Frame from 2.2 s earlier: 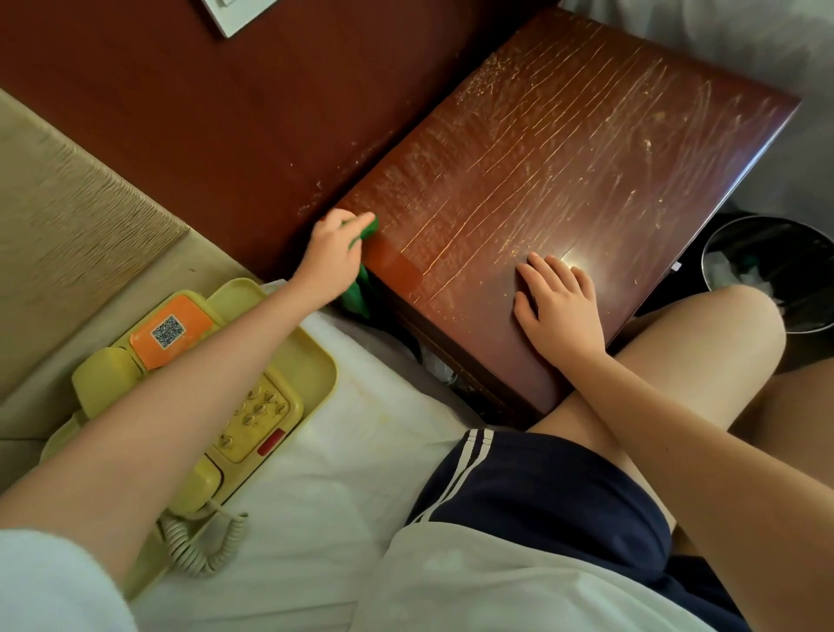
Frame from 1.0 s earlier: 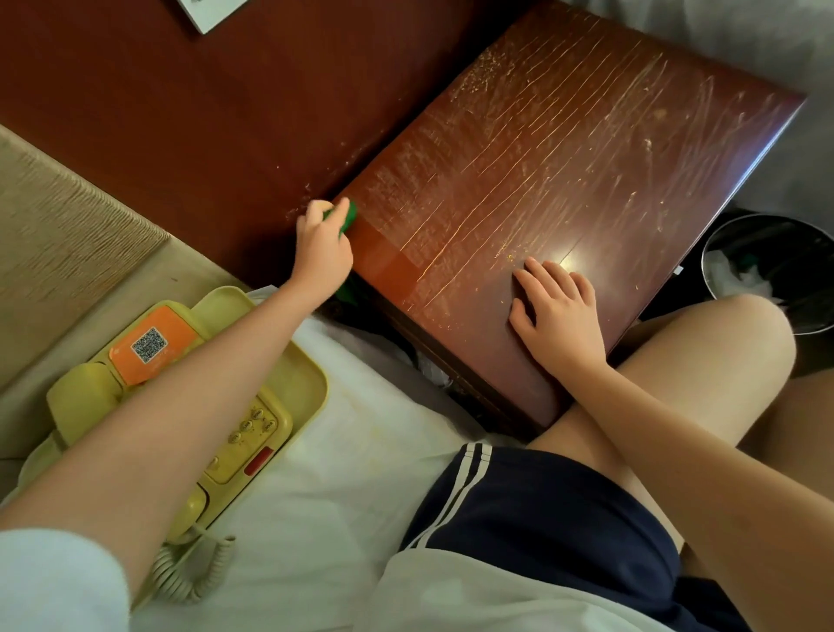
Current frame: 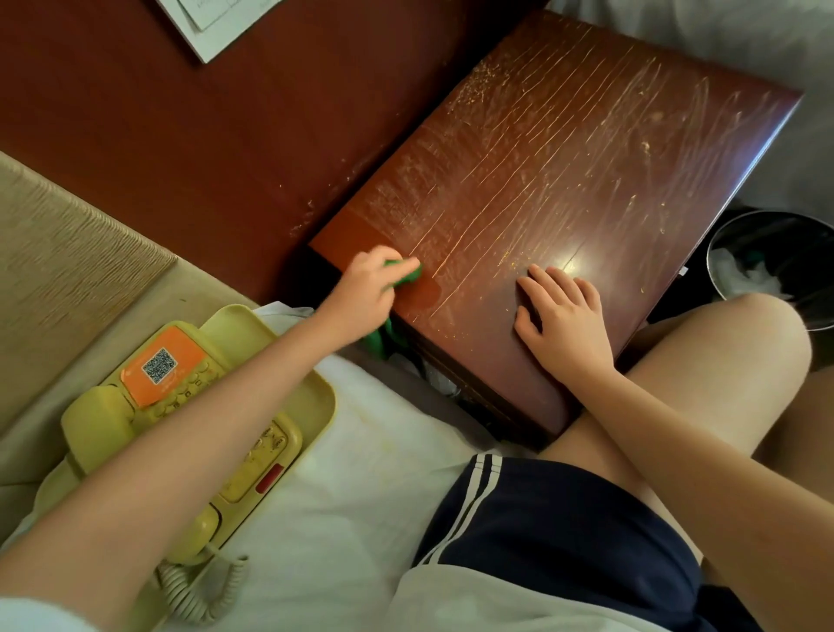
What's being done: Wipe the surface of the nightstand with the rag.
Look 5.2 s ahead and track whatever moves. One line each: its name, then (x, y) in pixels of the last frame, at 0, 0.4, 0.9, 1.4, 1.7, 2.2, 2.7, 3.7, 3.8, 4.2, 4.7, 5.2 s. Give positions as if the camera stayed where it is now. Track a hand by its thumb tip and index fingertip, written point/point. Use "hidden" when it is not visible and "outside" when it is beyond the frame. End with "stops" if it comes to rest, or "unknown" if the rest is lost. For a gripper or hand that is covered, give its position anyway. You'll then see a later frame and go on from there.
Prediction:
green rag: (395, 280) (339, 217) (389, 273) (344, 209) (356, 214) (402, 278) (358, 208) (366, 265) (349, 239) (369, 194) (332, 221) (373, 263)
left hand: (381, 279)/(410, 252) (332, 226)/(341, 195) (385, 279)/(408, 251) (332, 209)/(346, 184) (346, 219)/(360, 191) (389, 286)/(413, 258) (349, 204)/(361, 182) (363, 244)/(386, 225) (345, 217)/(363, 197) (376, 185)/(370, 176) (373, 194)/(378, 177) (404, 261)/(419, 250)
right hand: (523, 304)/(523, 279) (524, 304)/(524, 278) (522, 305)/(523, 280) (522, 304)/(522, 281) (522, 305)/(523, 279) (523, 304)/(522, 278) (523, 304)/(523, 279) (523, 300)/(522, 277) (509, 300)/(509, 276) (499, 301)/(500, 277) stops

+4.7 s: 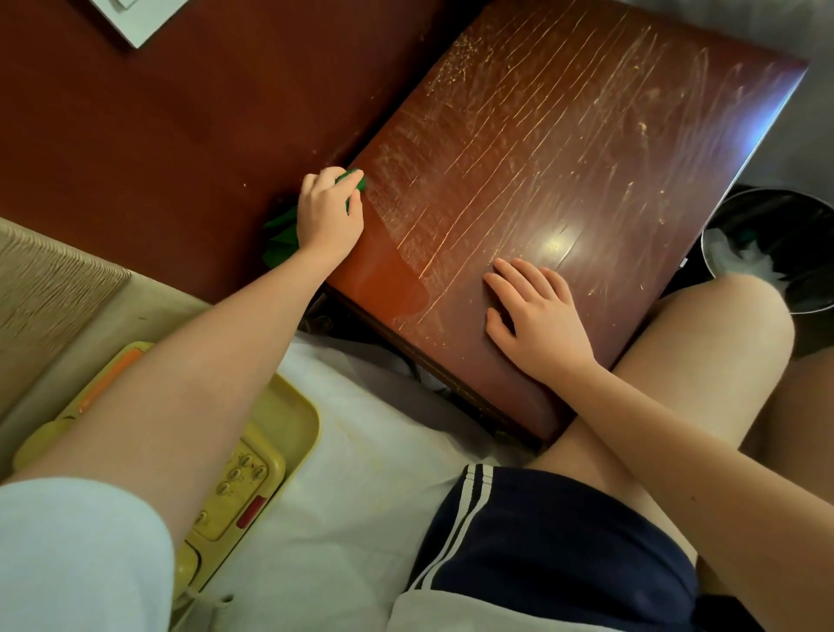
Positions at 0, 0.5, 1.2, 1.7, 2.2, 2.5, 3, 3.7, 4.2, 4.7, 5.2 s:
green rag: (306, 219) (353, 264) (343, 182) (302, 223) (348, 247) (308, 206) (312, 212) (336, 223) (328, 183) (342, 242) (335, 262)
left hand: (350, 187)/(355, 168) (387, 262)/(403, 248) (344, 184)/(343, 158) (362, 194)/(376, 176) (390, 252)/(404, 237) (350, 170)/(352, 152) (369, 187)/(381, 173) (351, 202)/(358, 186) (362, 155)/(370, 137) (406, 239)/(422, 225) (335, 244)/(339, 222)

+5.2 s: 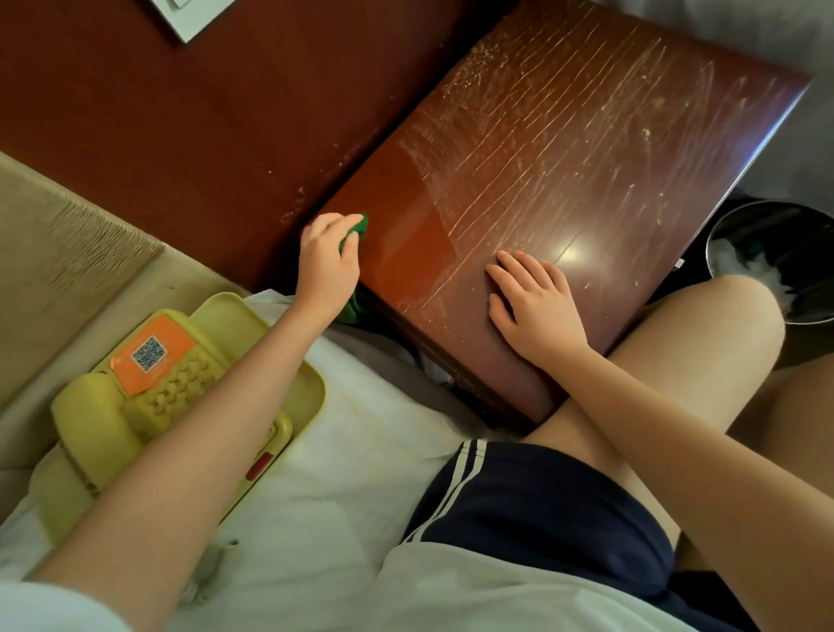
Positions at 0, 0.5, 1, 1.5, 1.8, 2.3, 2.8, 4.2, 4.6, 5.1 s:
green rag: (348, 248) (384, 308) (443, 374) (397, 289) (410, 302) (476, 387) (396, 291) (489, 422) (397, 268) (443, 315)
left hand: (349, 230)/(354, 211) (390, 311)/(394, 287) (463, 380)/(473, 354) (397, 279)/(394, 262) (408, 305)/(413, 284) (483, 384)/(493, 361) (404, 290)/(404, 267) (552, 433)/(567, 417) (398, 263)/(399, 241) (451, 315)/(463, 294)
right hand: (493, 292)/(493, 268) (524, 306)/(515, 279) (533, 315)/(519, 282) (529, 316)/(520, 280) (529, 316)/(520, 280) (533, 320)/(521, 284) (535, 319)/(521, 284) (554, 322)/(540, 285) stops

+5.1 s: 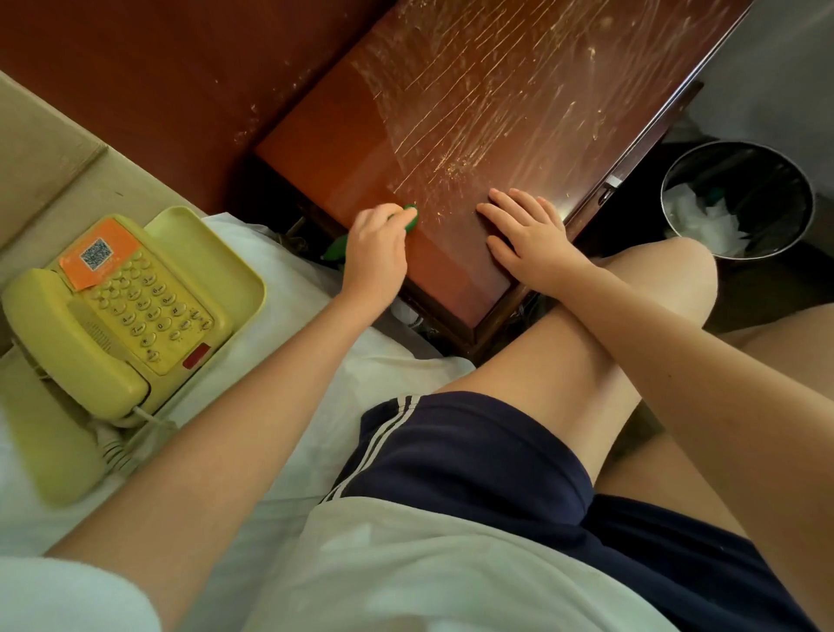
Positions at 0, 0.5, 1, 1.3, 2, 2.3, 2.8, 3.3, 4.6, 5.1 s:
green rag: (386, 228) (446, 301) (336, 199) (344, 206) (426, 284) (349, 199) (353, 219) (434, 288) (401, 245) (411, 252)
left hand: (393, 227)/(406, 208) (460, 296)/(481, 282) (347, 170)/(353, 151) (371, 187)/(383, 168) (474, 292)/(497, 281) (364, 176)/(370, 158) (395, 199)/(409, 178) (494, 300)/(515, 291) (460, 241)/(476, 227) (438, 232)/(457, 215)
right hand: (487, 235)/(479, 203) (488, 234)/(479, 202) (490, 233)/(480, 199) (489, 233)/(479, 199) (492, 228)/(480, 197) (517, 206)/(514, 171) stops

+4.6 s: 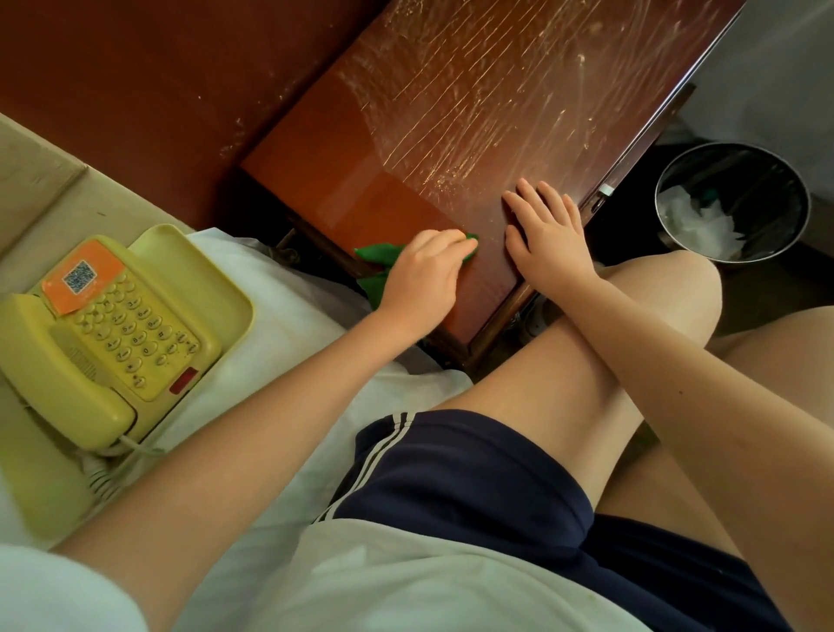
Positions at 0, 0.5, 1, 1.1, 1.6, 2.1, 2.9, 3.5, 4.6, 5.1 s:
green rag: (391, 261) (401, 268) (324, 200) (326, 201) (369, 228) (427, 276) (335, 195) (395, 238) (352, 218) (366, 212)
left hand: (451, 255)/(467, 240) (428, 247)/(447, 229) (352, 167)/(360, 148) (363, 170)/(372, 151) (424, 213)/(440, 196) (487, 304)/(511, 293) (365, 162)/(375, 143) (458, 229)/(475, 214) (356, 142)/(356, 125) (405, 170)/(414, 150)
right hand: (509, 222)/(508, 186) (510, 223)/(508, 188) (510, 223)/(509, 187) (510, 222)/(509, 187) (511, 223)/(508, 187) (511, 221)/(508, 186) (535, 201)/(534, 171) stops

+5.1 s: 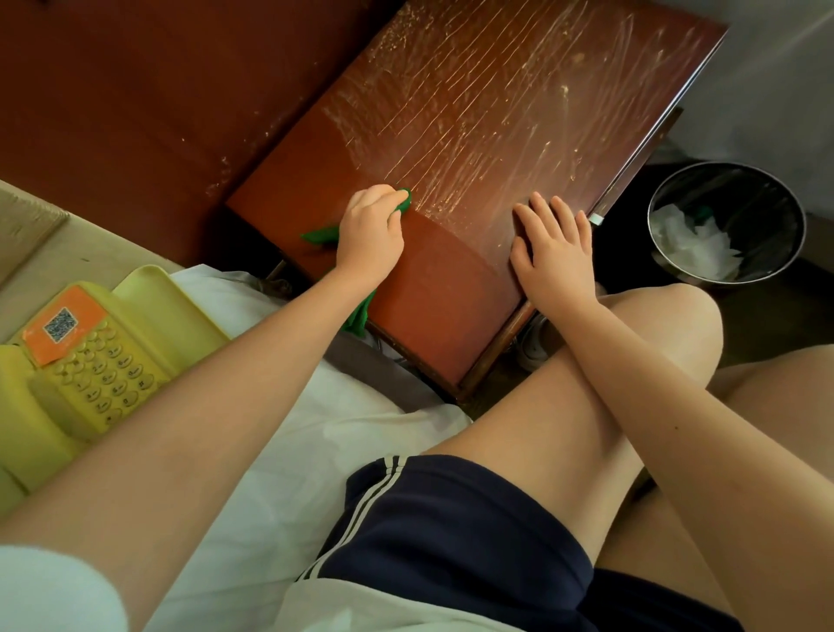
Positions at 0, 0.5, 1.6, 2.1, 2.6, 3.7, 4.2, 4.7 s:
green rag: (352, 248) (425, 303) (337, 229) (402, 274) (367, 262) (434, 278) (429, 269) (402, 284)
left hand: (390, 205)/(399, 185) (491, 296)/(506, 286) (366, 183)/(374, 164) (463, 267)/(480, 250) (411, 238)/(427, 223) (494, 260)/(507, 244) (476, 222)/(485, 200) (451, 268)/(465, 254)
right hand: (519, 232)/(519, 202) (520, 233)/(519, 201) (524, 234)/(520, 203) (524, 233)/(521, 201) (525, 232)/(519, 200) (549, 228)/(543, 195) (550, 234)/(547, 200) (557, 240)/(554, 204)

